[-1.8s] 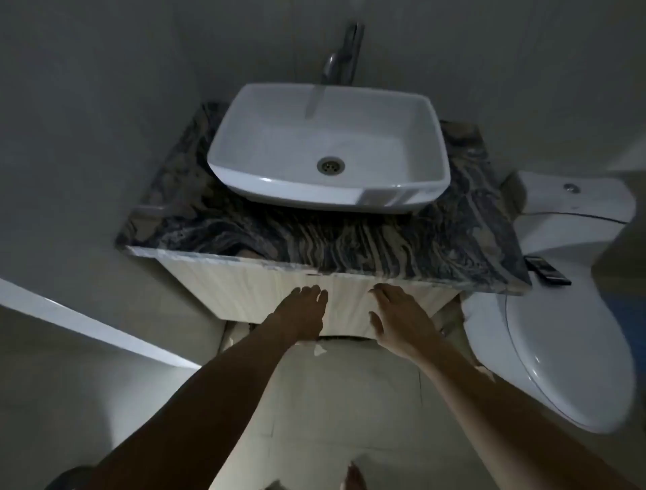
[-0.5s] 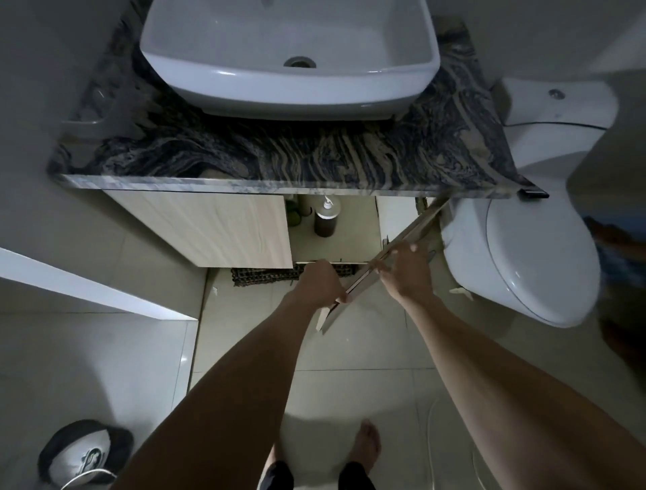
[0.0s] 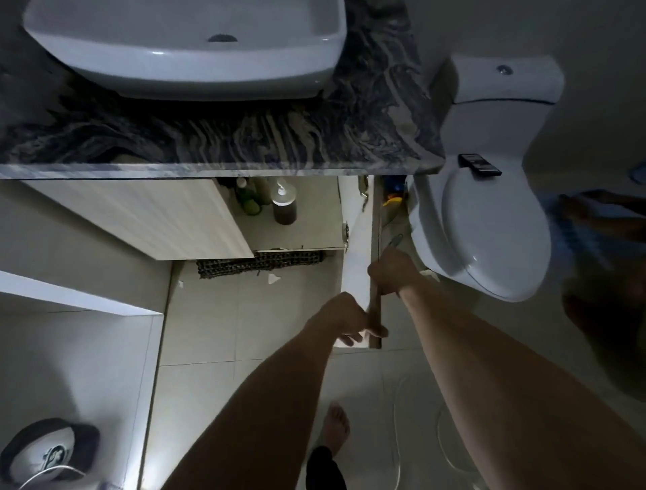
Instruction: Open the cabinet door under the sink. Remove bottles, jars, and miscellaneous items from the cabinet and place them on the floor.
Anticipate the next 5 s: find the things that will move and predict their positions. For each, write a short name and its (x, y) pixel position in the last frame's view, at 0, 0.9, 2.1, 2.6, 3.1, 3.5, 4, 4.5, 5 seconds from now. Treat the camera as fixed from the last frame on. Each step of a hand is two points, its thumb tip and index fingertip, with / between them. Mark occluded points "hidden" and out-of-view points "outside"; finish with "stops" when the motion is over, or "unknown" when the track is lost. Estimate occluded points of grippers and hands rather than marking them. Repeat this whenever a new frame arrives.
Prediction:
light wood cabinet door: (156, 217) (156, 217) (158, 262) (107, 274) (97, 273) (92, 277) (146, 263) stops
left hand: (387, 334)/(367, 330) (239, 270)/(231, 247) (105, 238)/(87, 242) (8, 289)/(15, 293) outside (0, 296)/outside (182, 258)/(156, 237) (251, 245)/(235, 225) (291, 219)/(270, 199)
right hand: (375, 267)/(378, 271) (312, 247)/(317, 207) (133, 281)/(154, 269) (4, 355)/(20, 355) outside (52, 320)/(73, 323) (249, 251)/(266, 246) (283, 233)/(300, 213) (278, 210)/(292, 188)

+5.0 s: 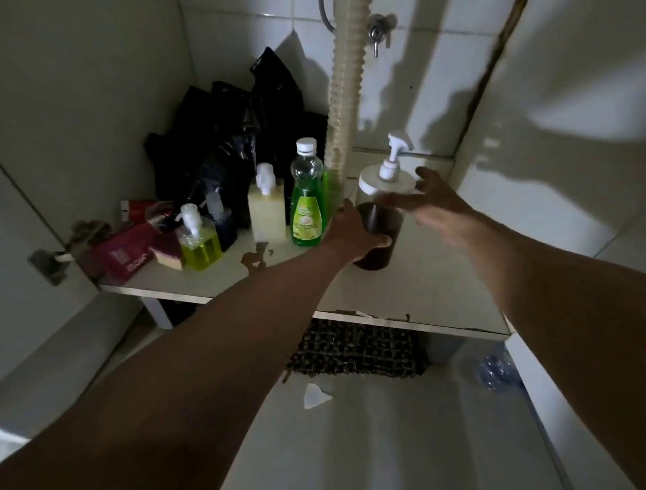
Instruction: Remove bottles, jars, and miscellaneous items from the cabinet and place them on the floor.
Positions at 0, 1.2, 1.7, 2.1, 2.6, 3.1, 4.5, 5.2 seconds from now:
dark jar with white pump lid: (381, 220) (381, 405) (377, 399) (376, 406) (377, 393) stops
green dish soap bottle: (307, 200) (307, 200) (307, 200) (307, 200) (307, 200) (316, 190) (323, 402) (323, 389)
left hand: (390, 243)/(347, 205) (386, 430)/(383, 371) (375, 425)/(374, 375) (350, 406)/(360, 366) (304, 247)/(286, 216) (313, 197)/(299, 178) (322, 423)/(318, 399) (302, 390)/(303, 352)
right hand: (375, 201)/(402, 175) (374, 412)/(392, 349) (366, 407)/(395, 357) (386, 418)/(397, 368) (351, 237)/(361, 225) (290, 155)/(299, 140) (314, 385)/(325, 380) (305, 381)/(321, 353)

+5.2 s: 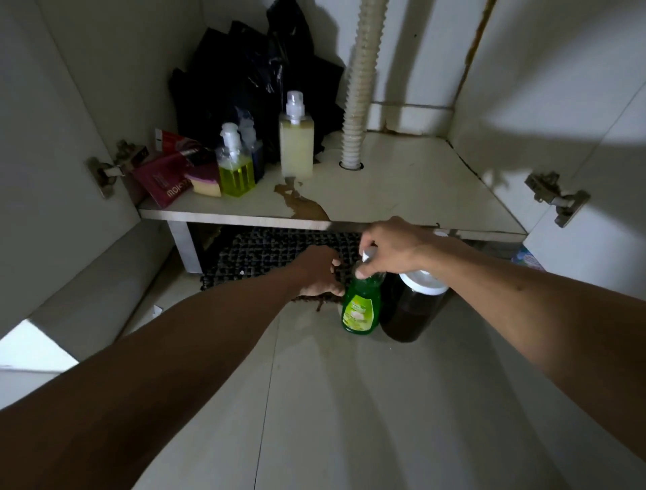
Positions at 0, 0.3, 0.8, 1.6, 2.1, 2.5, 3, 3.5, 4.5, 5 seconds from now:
pale yellow square pump bottle: (296, 141) (296, 141) (297, 129) (306, 188) (306, 282) (312, 312) (314, 302) stops
small yellow-green pump bottle: (235, 169) (235, 169) (235, 169) (235, 169) (235, 169) (235, 169) (235, 169) (235, 169) (217, 195) (234, 314)
small blue pump bottle: (253, 156) (253, 156) (253, 156) (253, 156) (253, 156) (253, 156) (253, 156) (253, 156) (276, 185) (277, 307)
left hand: (347, 295)/(339, 267) (303, 216)/(300, 199) (303, 142)/(273, 125) (312, 185)/(294, 152) (303, 295)/(299, 254) (309, 325)/(307, 284) (290, 304)/(293, 262) (229, 164)/(200, 139) (227, 189)/(205, 170) (237, 314)/(232, 282)
right hand: (355, 275)/(363, 256) (337, 202)/(342, 188) (285, 94)/(301, 98) (296, 128)/(299, 130) (301, 245)/(308, 240) (312, 291)/(318, 289) (305, 278)/(321, 267) (273, 147)/(272, 130) (275, 186)/(267, 164) (285, 309)/(262, 294)

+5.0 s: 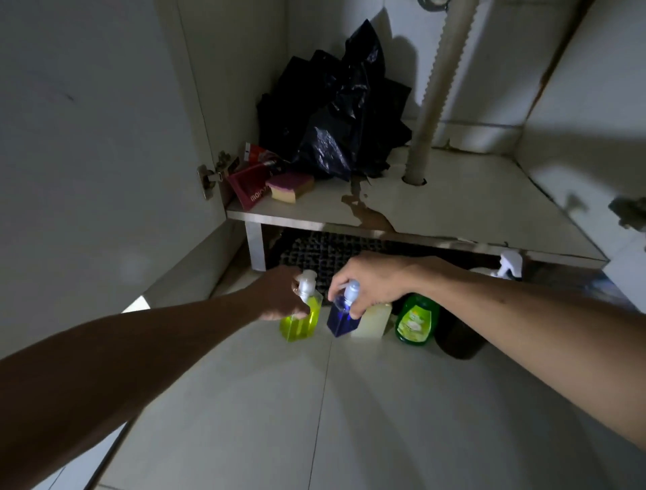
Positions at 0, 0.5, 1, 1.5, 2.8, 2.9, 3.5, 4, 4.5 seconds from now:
small yellow-green pump bottle: (301, 315) (390, 365) (426, 361) stops
small blue pump bottle: (344, 313) (443, 372) (474, 375) stops
pink tube with white cap: (249, 184) (249, 184) (249, 184) (249, 184) (270, 182) (278, 178) (276, 168) (290, 309) (340, 335)
purple and yellow sponge: (290, 187) (290, 187) (290, 187) (290, 187) (309, 190) (310, 192) (319, 199) (351, 351) (372, 386)
left hand: (307, 315)/(303, 286) (387, 374)/(397, 340) (422, 362)/(430, 342) (371, 316)/(378, 305) (276, 179)/(270, 167) (262, 189)/(278, 163) (258, 171)/(259, 160) (293, 297)/(299, 288) (347, 324)/(346, 311)
right hand: (353, 316)/(331, 300) (452, 377)/(435, 362) (485, 386)/(476, 366) (453, 295)/(448, 289) (326, 205)/(319, 194) (320, 202)/(320, 200) (328, 207)/(336, 208) (375, 364)/(372, 343) (393, 426)/(390, 371)

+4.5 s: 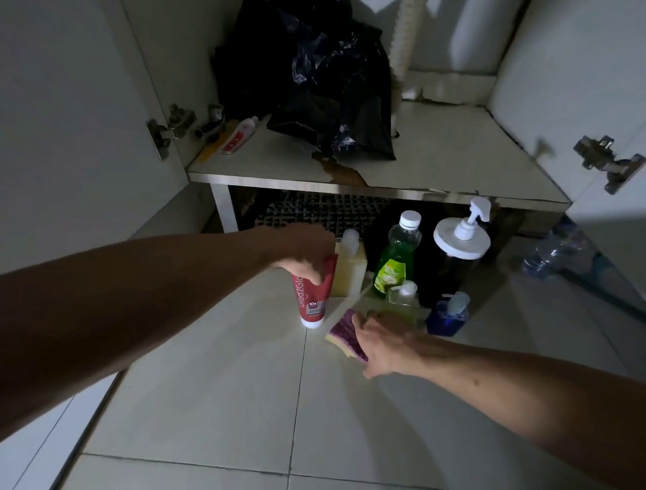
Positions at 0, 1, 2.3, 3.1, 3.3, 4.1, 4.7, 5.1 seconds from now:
toothpaste tube and yellow toothbrush: (236, 136) (236, 121) (270, 149) (403, 254) (425, 322) (399, 355) stops
razor in clear plastic case: (211, 123) (211, 123) (223, 119) (326, 261) (353, 341) (350, 379) (343, 366) (343, 366)
left hand: (321, 279)/(320, 267) (224, 154)/(230, 136) (220, 155)/(218, 142) (287, 272)/(289, 267) (313, 331)/(316, 323) (330, 360)/(351, 345) (332, 189)/(334, 179) (315, 183)/(298, 152)
right hand: (370, 371)/(366, 322) (249, 135)/(254, 142) (254, 140)/(257, 144) (387, 245)/(370, 249) (405, 315)/(388, 309) (390, 351)/(390, 338) (391, 222)/(387, 218) (330, 94)/(373, 77)

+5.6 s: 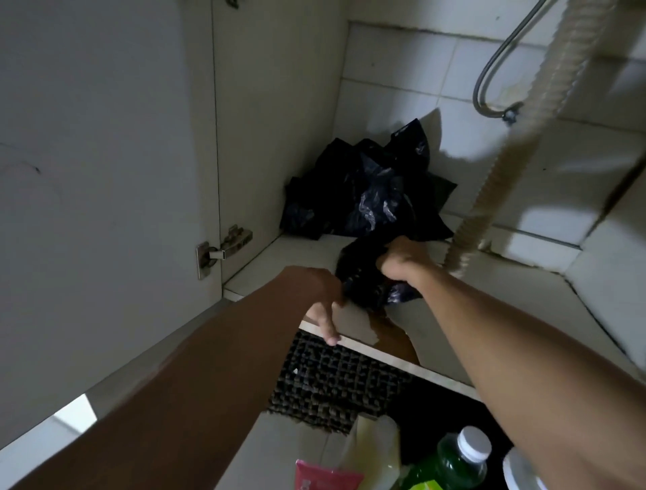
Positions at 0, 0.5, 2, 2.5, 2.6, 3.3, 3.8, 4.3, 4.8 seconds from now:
crumpled black plastic bags: (368, 207) (361, 194) (359, 217) (344, 233) (367, 227) outside outside outside outside
left hand: (339, 337)/(343, 293) (320, 330)/(341, 292) (316, 332)/(330, 295) (317, 328)/(329, 291) (324, 329)/(327, 291) outside/(644, 380) outside outside outside
right hand: (380, 262)/(385, 262) (363, 209)/(369, 150) (375, 222)/(385, 222) (361, 253)/(368, 253) (389, 256)/(393, 254) outside outside outside outside

